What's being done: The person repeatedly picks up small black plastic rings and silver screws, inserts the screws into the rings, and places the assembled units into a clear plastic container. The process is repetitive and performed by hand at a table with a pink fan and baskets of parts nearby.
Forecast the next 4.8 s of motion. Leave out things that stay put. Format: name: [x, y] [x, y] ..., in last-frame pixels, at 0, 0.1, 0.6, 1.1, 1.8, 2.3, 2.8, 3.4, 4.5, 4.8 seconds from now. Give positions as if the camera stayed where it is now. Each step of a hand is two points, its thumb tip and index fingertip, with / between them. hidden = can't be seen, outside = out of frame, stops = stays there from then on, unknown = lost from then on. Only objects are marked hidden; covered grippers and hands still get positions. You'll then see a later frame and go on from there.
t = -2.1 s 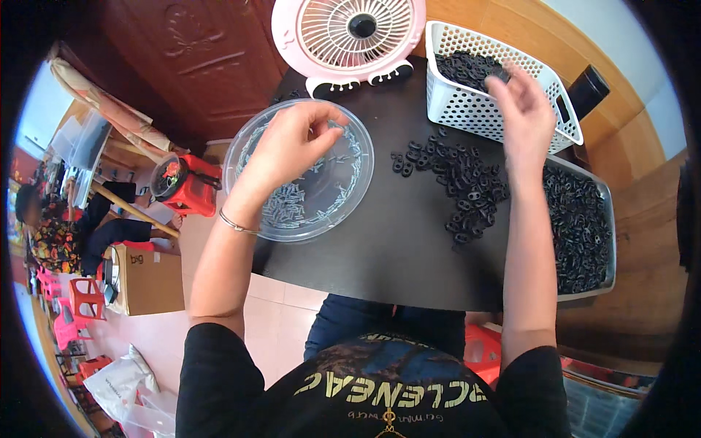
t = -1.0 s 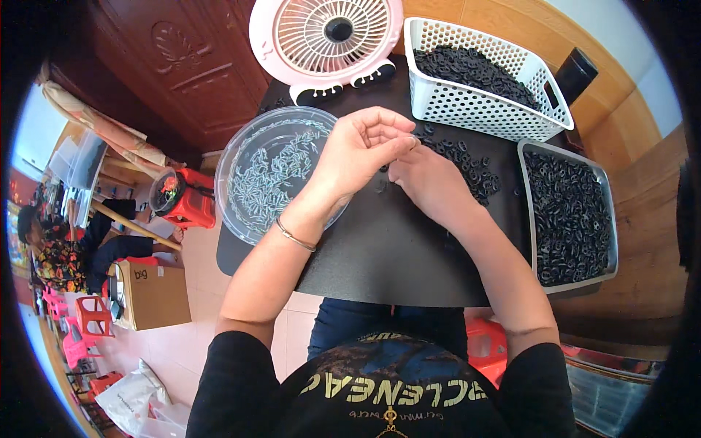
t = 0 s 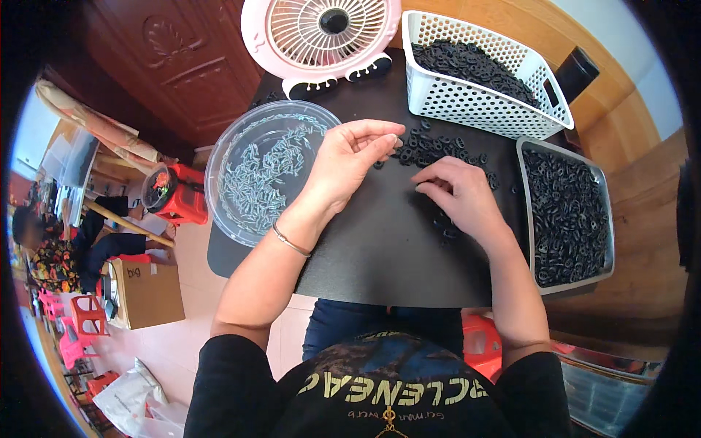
small silver screws: [398, 139] [400, 139] [396, 138] [415, 157] [422, 162] [421, 163] [398, 141] [400, 138] [405, 143] [396, 135]
black oval plastic ring: hidden hidden hidden [420, 189] [431, 159] [426, 163] hidden hidden [387, 226] [395, 213]
left hand: [396, 140]/[402, 131] [396, 141]/[403, 132] [397, 137]/[404, 133] [410, 158]/[415, 149] [411, 162]/[415, 154] [413, 166]/[415, 154] [394, 142]/[398, 133] [395, 140]/[397, 131] [400, 142]/[405, 140] [394, 132]/[402, 151]
right hand: [423, 193]/[420, 185] [425, 195]/[423, 187] [435, 180]/[430, 172] [430, 193]/[429, 184] [442, 158]/[434, 151] [437, 164]/[431, 158] [408, 192]/[405, 181] [379, 222]/[372, 210] [391, 237]/[386, 224] [392, 239]/[389, 231]

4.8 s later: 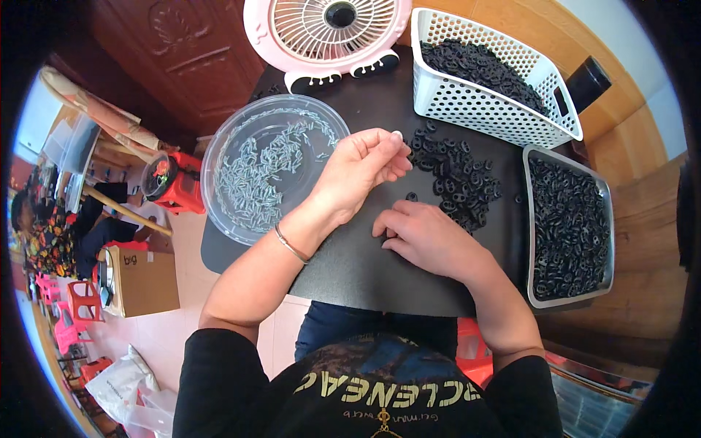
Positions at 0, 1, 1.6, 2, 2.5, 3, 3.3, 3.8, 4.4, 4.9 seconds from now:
small silver screws: [399, 137] [420, 160] [420, 162] [423, 166] [415, 153] [417, 161] [421, 165] [417, 157] [421, 165] [425, 167]
black oval plastic ring: [394, 217] [428, 166] stops
left hand: [397, 133]/[404, 153] [415, 161]/[418, 163] [415, 163]/[416, 165] [415, 170]/[416, 165] [411, 153]/[416, 160] [416, 162]/[416, 168] [413, 168]/[410, 165] [416, 162]/[413, 167] [413, 170]/[412, 169] [416, 162]/[422, 158]
right hand: [390, 244]/[387, 235] [433, 173]/[432, 157] [431, 176]/[430, 160] [430, 175]/[429, 163] [433, 171]/[431, 159] [431, 172]/[429, 161] [430, 173]/[429, 163] [433, 171]/[432, 159] [430, 172]/[428, 161] [438, 169]/[432, 148]

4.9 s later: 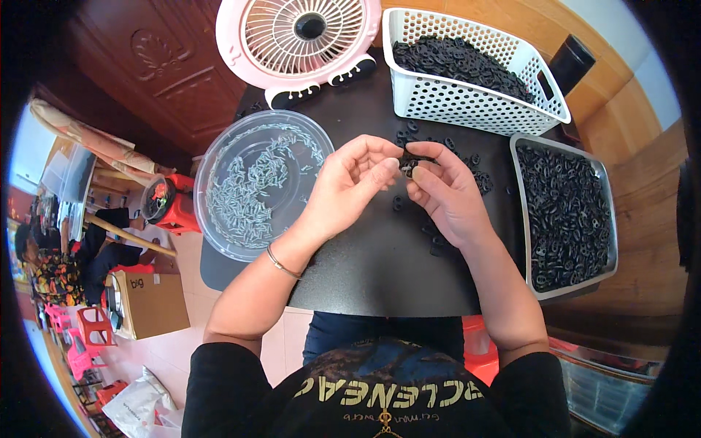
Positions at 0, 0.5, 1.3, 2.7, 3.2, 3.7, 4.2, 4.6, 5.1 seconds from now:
black oval plastic ring: [410, 164] [414, 180] [405, 170] [409, 167] [432, 153] [432, 142] [426, 155] [422, 163] [422, 178]
black oval plastic ring: [379, 150] [379, 150] [379, 150] [379, 150] [379, 150] [379, 150] [379, 150] [384, 159] [391, 171]
left hand: [396, 166]/[403, 161] [406, 183]/[413, 174] [399, 175]/[404, 167] [403, 176]/[402, 168] [385, 154]/[387, 148] [251, 188]/[252, 183] [341, 179]/[344, 160] [365, 180]/[367, 171] [369, 187]/[377, 167]
right hand: [420, 171]/[412, 149] [419, 176]/[399, 152] [420, 172]/[418, 163] [416, 173]/[416, 165] [434, 154]/[440, 155] [436, 148]/[431, 136] [432, 158]/[427, 148] [430, 170]/[422, 156] [431, 182]/[425, 166]

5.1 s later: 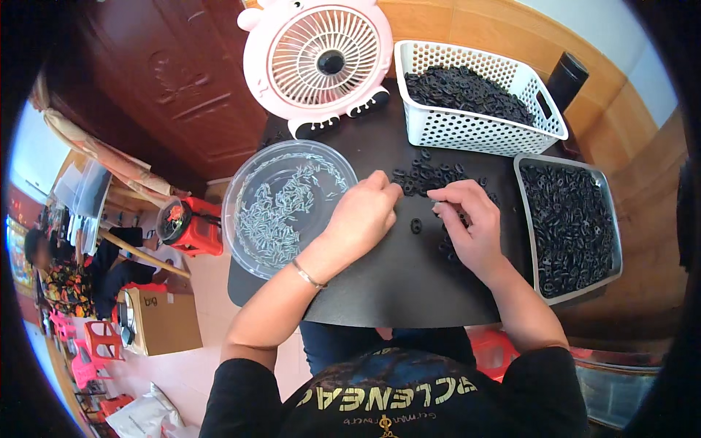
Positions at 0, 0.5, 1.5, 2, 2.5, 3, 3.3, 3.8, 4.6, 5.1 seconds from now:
black oval plastic ring: [436, 201] [441, 200] [430, 210] [430, 208] [429, 209] [428, 209] [427, 213] [426, 215] [426, 212] [420, 209]
black oval plastic ring: [406, 201] [415, 208] [415, 211] [417, 207] [419, 209] [421, 211] [421, 214] [421, 216] [422, 212] [418, 209]
left hand: [388, 211]/[395, 193] [411, 208]/[414, 196] [408, 207]/[411, 197] [413, 216]/[418, 195] [415, 220]/[420, 197] [415, 222]/[422, 201] [415, 223]/[423, 205] [416, 223]/[423, 208] [413, 218]/[419, 201] [409, 207]/[415, 195]
right hand: [444, 204]/[438, 190] [444, 207]/[439, 190] [435, 216]/[428, 201] [435, 215]/[431, 202] [433, 217]/[430, 203] [434, 217]/[430, 204] [434, 219]/[430, 209] [432, 221]/[427, 210] [433, 218]/[431, 209] [425, 222]/[424, 198]

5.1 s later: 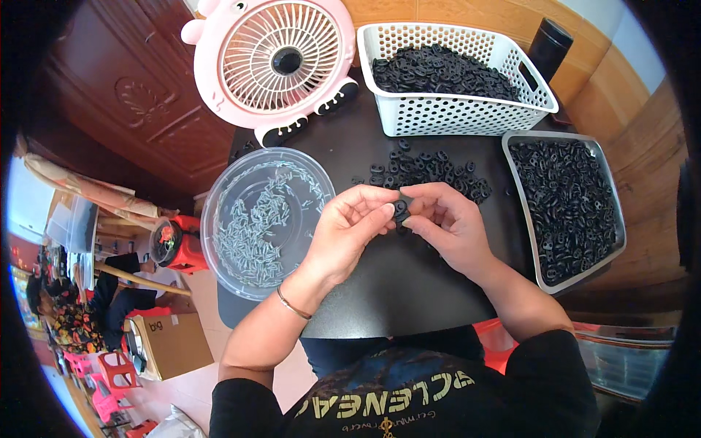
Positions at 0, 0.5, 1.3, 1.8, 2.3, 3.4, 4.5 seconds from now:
black oval plastic ring: [402, 210] [406, 219] [407, 220] [406, 220] [405, 221] stops
black oval plastic ring: [400, 210] [405, 219] [406, 220] [406, 220] [405, 221] stops
left hand: [389, 209]/[395, 195] [394, 214]/[396, 195] [394, 216]/[396, 201] [395, 215]/[397, 202] [394, 215]/[398, 204] [396, 218]/[399, 205] [399, 220]/[401, 204]
right hand: [409, 223]/[405, 197] [402, 235]/[400, 205] [402, 234]/[402, 208] [402, 235]/[399, 207] [402, 235]/[398, 208] [399, 240]/[398, 211] [399, 243]/[396, 213]

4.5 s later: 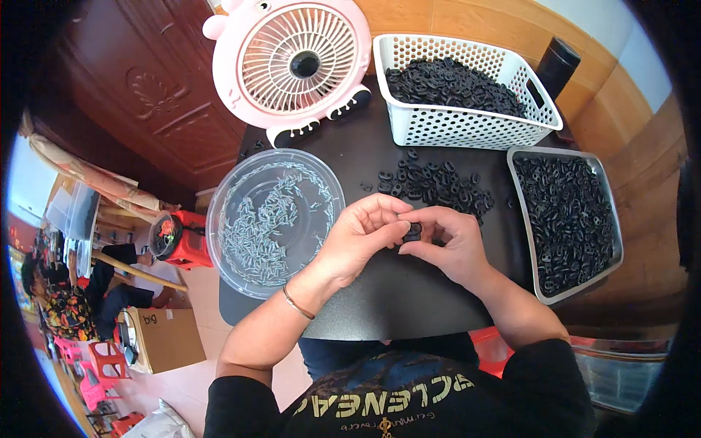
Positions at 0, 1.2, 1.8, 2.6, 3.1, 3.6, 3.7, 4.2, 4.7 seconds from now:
black oval plastic ring: [412, 232] [415, 233] [412, 231] [413, 233] [414, 233] [415, 234] [416, 233] [419, 213] [568, 103]
black oval plastic ring: [412, 232] [415, 233] [412, 231] [413, 233] [414, 233] [415, 234] [416, 233] [419, 212] [568, 103]
right hand: [405, 249]/[404, 219] [407, 247]/[407, 222] [405, 245]/[403, 223] [404, 247]/[405, 225] [405, 246]/[408, 228] [405, 246]/[408, 228] [405, 246]/[410, 227] [411, 225]/[415, 202] [553, 103]/[565, 85]

